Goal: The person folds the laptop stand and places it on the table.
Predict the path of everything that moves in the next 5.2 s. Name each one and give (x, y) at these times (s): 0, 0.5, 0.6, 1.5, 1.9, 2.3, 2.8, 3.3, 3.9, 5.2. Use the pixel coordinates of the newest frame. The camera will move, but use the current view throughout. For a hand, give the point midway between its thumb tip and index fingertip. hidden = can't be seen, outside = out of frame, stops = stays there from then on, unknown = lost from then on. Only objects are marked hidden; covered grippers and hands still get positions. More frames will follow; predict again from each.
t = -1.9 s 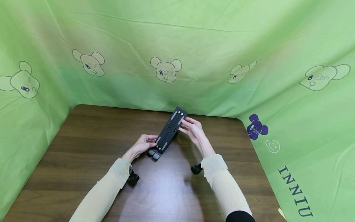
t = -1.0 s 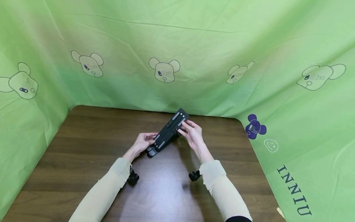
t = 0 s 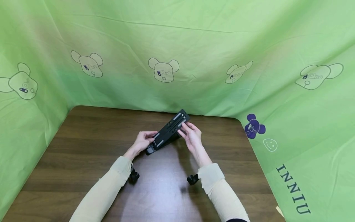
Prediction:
left hand: (165, 136) (156, 136) (156, 137) (156, 141) (156, 143) (155, 141) (155, 138) (155, 138) (155, 136) (157, 129)
right hand: (192, 123) (198, 118) (199, 116) (196, 115) (196, 116) (196, 116) (196, 119) (197, 120) (197, 123) (198, 129)

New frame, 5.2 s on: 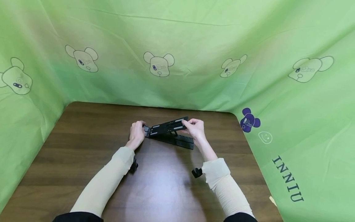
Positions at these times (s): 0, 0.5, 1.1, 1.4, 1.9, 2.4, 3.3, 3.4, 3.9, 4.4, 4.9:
left hand: (154, 125) (155, 124) (151, 126) (151, 127) (151, 127) (152, 125) (153, 122) (153, 122) (153, 123) (160, 138) (168, 145)
right hand: (194, 123) (194, 123) (195, 116) (195, 117) (195, 119) (193, 121) (189, 127) (189, 127) (192, 124) (191, 139) (188, 150)

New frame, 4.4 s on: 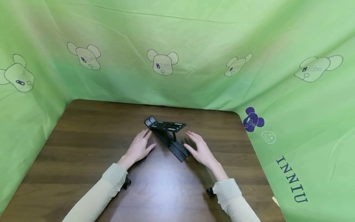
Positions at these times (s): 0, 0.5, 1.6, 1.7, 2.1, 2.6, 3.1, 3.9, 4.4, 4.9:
left hand: (162, 137) (171, 144) (173, 143) stops
right hand: (195, 138) (190, 150) (188, 153) (187, 153) (185, 154) (182, 155) (180, 156) (177, 159) (177, 160) (186, 141)

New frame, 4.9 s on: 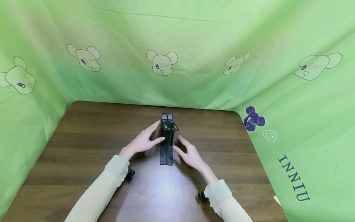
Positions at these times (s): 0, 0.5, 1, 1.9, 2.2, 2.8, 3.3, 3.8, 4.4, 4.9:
black folding laptop stand: (168, 136) (168, 136) (168, 135) (168, 133) (168, 130) (168, 128) stops
left hand: (171, 129) (175, 125) (176, 126) (177, 116) (176, 112) (178, 106) (178, 101) (177, 99) stops
right hand: (186, 140) (187, 128) (184, 127) (185, 116) (185, 114) (190, 110) (183, 102) (183, 99) stops

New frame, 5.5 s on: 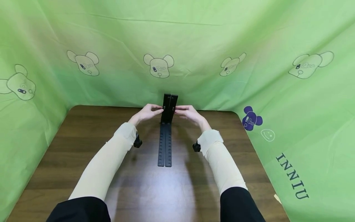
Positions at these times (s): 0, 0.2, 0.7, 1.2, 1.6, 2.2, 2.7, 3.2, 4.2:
black folding laptop stand: (166, 126) (166, 126) (166, 127) (166, 128) (166, 129) (166, 131) (166, 133) (166, 133) (166, 136)
left hand: (172, 108) (173, 110) (173, 111) (173, 112) (173, 115) (174, 118) (173, 120) (173, 123) (172, 129)
right hand: (185, 109) (184, 110) (183, 111) (182, 113) (182, 115) (181, 118) (182, 121) (181, 123) (181, 131)

